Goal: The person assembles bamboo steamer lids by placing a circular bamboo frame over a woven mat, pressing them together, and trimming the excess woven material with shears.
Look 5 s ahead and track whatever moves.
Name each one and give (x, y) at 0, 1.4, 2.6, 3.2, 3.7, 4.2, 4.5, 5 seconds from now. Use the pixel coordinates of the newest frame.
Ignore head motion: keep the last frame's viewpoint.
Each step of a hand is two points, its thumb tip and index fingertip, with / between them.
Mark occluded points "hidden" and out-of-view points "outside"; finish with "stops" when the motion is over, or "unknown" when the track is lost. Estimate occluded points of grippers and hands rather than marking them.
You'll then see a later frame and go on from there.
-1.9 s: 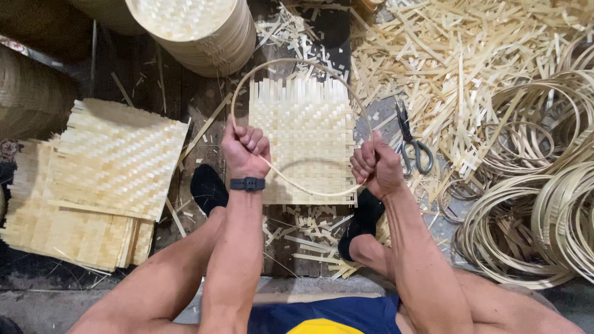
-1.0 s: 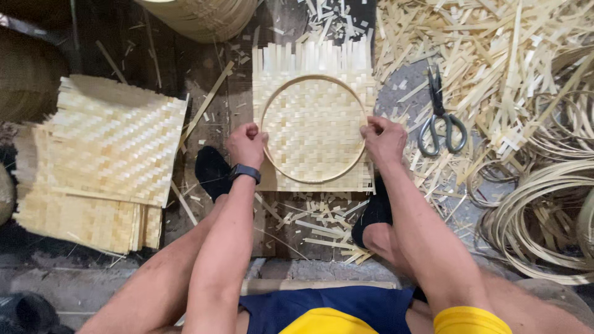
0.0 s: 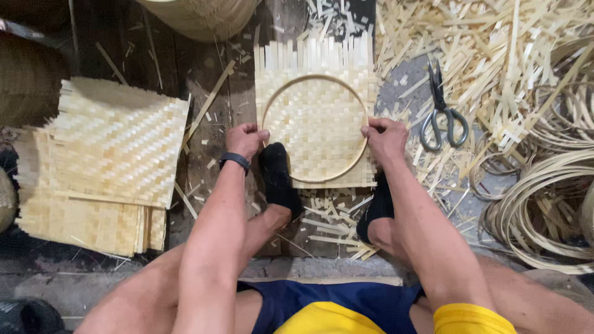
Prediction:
thin bamboo hoop: (315, 128) (313, 130) (323, 132) (317, 138) (314, 140) (343, 102) (310, 145) (313, 130)
woven bamboo mat: (316, 117) (316, 117) (324, 132) (317, 138) (314, 139) (346, 89) (307, 141) (311, 128)
round wooden mold with block base: hidden hidden hidden hidden hidden hidden (310, 140) (316, 126)
dark metal shears: (441, 109) (441, 109) (441, 109) (441, 109) (441, 109) (441, 109) (427, 126) (423, 155)
left hand: (266, 132)/(258, 126) (263, 135)/(256, 130) (319, 80)/(315, 85) (308, 78)/(300, 89) (279, 88)/(272, 97) (319, 119)/(307, 112) (294, 189)/(302, 172) (339, 147)/(300, 100)
right hand: (364, 127)/(369, 120) (347, 131)/(364, 118) (329, 82)/(328, 77) (344, 87)/(344, 107) (362, 94)/(360, 101) (478, 135)/(482, 139) (420, 155)/(438, 146) (410, 171)/(418, 171)

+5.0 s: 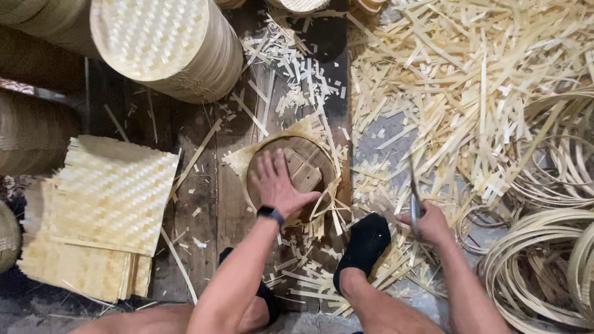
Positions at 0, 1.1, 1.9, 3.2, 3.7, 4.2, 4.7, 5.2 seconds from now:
thin bamboo hoop: (291, 178) (308, 186) (306, 193) (305, 196) (303, 196) (300, 197) stops
woven bamboo mat: (291, 175) (306, 184) (307, 192) (305, 194) (302, 194) (299, 195) (296, 198) (296, 199)
round wooden mold with block base: (294, 174) (310, 185) (308, 193) (306, 197) (305, 196) (301, 197) (298, 198) (296, 199)
dark metal shears: (415, 199) (357, 174) (354, 172) (345, 171) (348, 172) (350, 173) (354, 182) (352, 175)
left hand: (317, 193)/(278, 151) (328, 206)/(306, 157) (308, 225)/(327, 171) (305, 231)/(321, 171) (322, 217)/(303, 167) (315, 221)/(309, 171) (322, 211)/(302, 168) (310, 225)/(317, 180)
right hand: (403, 216)/(413, 215) (362, 186)/(385, 178) (370, 176)/(380, 171) (352, 178)/(371, 181) (364, 183)/(372, 176) (364, 181)/(376, 179) (366, 181)/(374, 176) (361, 180)/(376, 175)

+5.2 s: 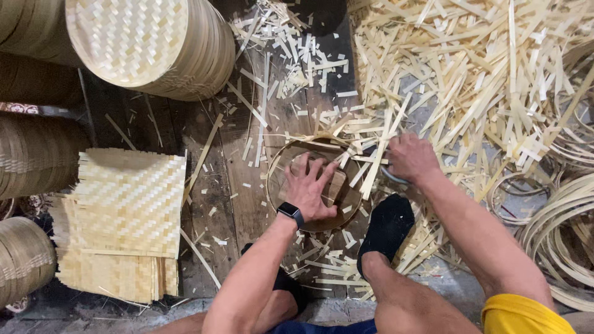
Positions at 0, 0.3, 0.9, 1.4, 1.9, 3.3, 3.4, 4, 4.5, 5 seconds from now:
thin bamboo hoop: (315, 186) (313, 186) (309, 186) (309, 191) (315, 195) (317, 195) (317, 196) (320, 199) stops
woven bamboo mat: (315, 186) (313, 186) (309, 186) (309, 191) (315, 195) (317, 195) (317, 196) (320, 199) stops
round wooden mold with block base: (316, 186) (314, 186) (309, 186) (309, 191) (315, 194) (318, 199) (318, 199) (321, 201) stops
dark metal shears: (373, 152) (369, 152) (368, 147) (372, 164) (374, 168) (435, 134) (432, 137) (398, 149) stops
left hand: (333, 212)/(336, 164) (336, 210)/(332, 160) (337, 200)/(318, 155) (332, 210)/(334, 172) (337, 218)/(350, 188) (328, 175)/(324, 153) (320, 158)/(313, 145) (324, 155)/(319, 152) (285, 160)/(280, 161) (283, 183)/(280, 179)
right hand: (384, 157)/(401, 150) (388, 151)/(395, 150) (393, 165)/(399, 154) (381, 163)/(391, 156) (375, 168)/(387, 159) (427, 147)/(442, 152) (420, 161)/(451, 154) (360, 190)/(364, 189) (356, 200)/(371, 181) (364, 187)/(372, 184)

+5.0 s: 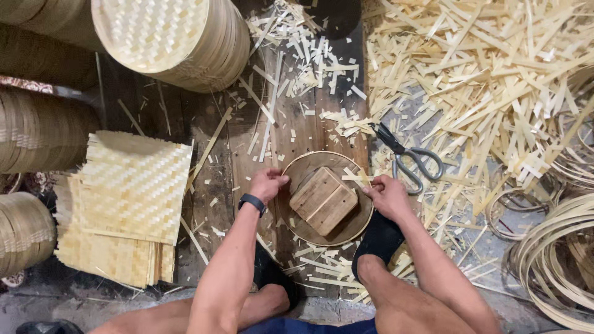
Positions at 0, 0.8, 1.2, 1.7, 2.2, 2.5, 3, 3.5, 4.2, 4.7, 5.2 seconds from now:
thin bamboo hoop: (326, 199) (326, 175) (324, 176) (320, 167) (338, 141) (347, 135) (304, 143) (279, 159) (320, 146) outside outside
woven bamboo mat: (326, 199) (326, 175) (324, 176) (320, 167) (334, 136) (343, 130) (304, 143) (279, 159) (320, 148) outside outside
round wooden mold with block base: (325, 199) (325, 173) (323, 175) (320, 167) (352, 149) (354, 146) (366, 175) (343, 166) (334, 158) stops
left hand: (286, 179)/(282, 174) (280, 177)/(283, 175) (291, 199)/(293, 200) (303, 205)/(300, 197) (316, 172)/(308, 146) (320, 153)/(314, 130) (263, 133)/(267, 123) (225, 122)/(232, 133) (358, 187)/(360, 163) (196, 60)/(206, 54) (166, 57)/(176, 39)
right hand: (367, 188)/(375, 185) (369, 189)/(366, 185) (362, 194)/(360, 192) (357, 193)/(363, 191) (336, 169)/(373, 133) (336, 170)/(368, 136) (388, 190)/(375, 169) (378, 183)/(362, 179) (379, 197)/(379, 193) (381, 194)/(382, 189) (381, 190)/(383, 185)

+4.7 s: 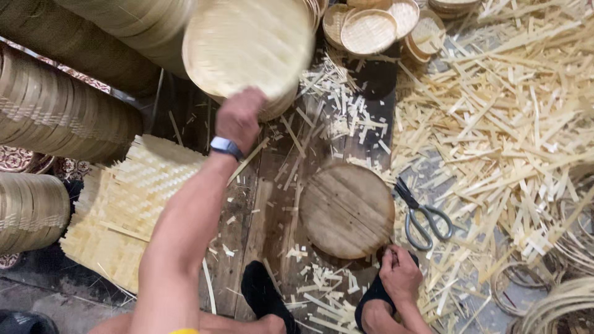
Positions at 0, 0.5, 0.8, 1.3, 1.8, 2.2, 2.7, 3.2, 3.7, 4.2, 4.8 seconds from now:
thin bamboo hoop: (248, 45) (223, 36) (246, 45) stops
woven bamboo mat: (248, 45) (224, 39) (246, 45) stops
woven bamboo mat: (148, 186) (148, 186) (148, 186) (159, 187) (312, 193) (340, 208) (345, 209) (365, 207) stops
left hand: (254, 100)/(264, 97) (229, 92)/(241, 81) (234, 95)/(236, 78) (201, 205)/(189, 197) (296, 245)/(304, 224) (302, 212)/(289, 199) (294, 198)/(283, 191) (286, 179)/(269, 171) (287, 178)/(273, 169) (295, 170)/(279, 165) (380, 206)/(377, 172)
right hand: (389, 251)/(390, 247) (389, 247)/(391, 243) (389, 248)/(392, 245) (368, 251)/(364, 260) (399, 220)/(379, 217) (385, 225)/(387, 219) (436, 240)/(455, 231) outside outside outside unknown

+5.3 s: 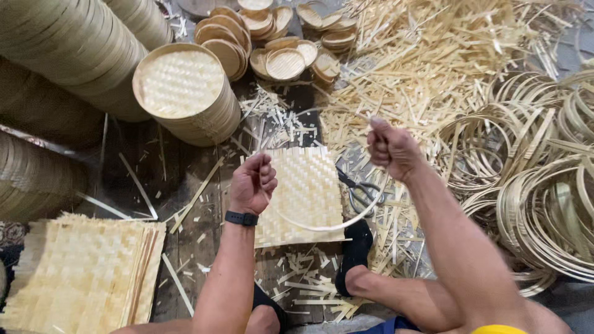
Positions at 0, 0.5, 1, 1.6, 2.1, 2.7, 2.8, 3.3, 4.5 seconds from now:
thin bamboo hoop: (323, 172) (302, 142) (299, 179) (281, 188) (280, 197) (280, 197) (280, 198) (279, 198) (284, 202)
left hand: (256, 151)/(264, 159) (272, 162)/(281, 169) (237, 163)/(245, 175) (235, 189)/(235, 190) (240, 205)/(236, 204) (241, 204)/(237, 204) (241, 204)/(237, 205) (239, 205)/(237, 205) (279, 166)/(277, 171)
right hand: (377, 116)/(376, 138) (344, 133)/(335, 136) (348, 140)/(346, 161) (321, 181)/(325, 177) (317, 188)/(321, 183) (318, 189)/(322, 185) (318, 190)/(321, 186) (316, 191)/(320, 188) (290, 165)/(291, 168)

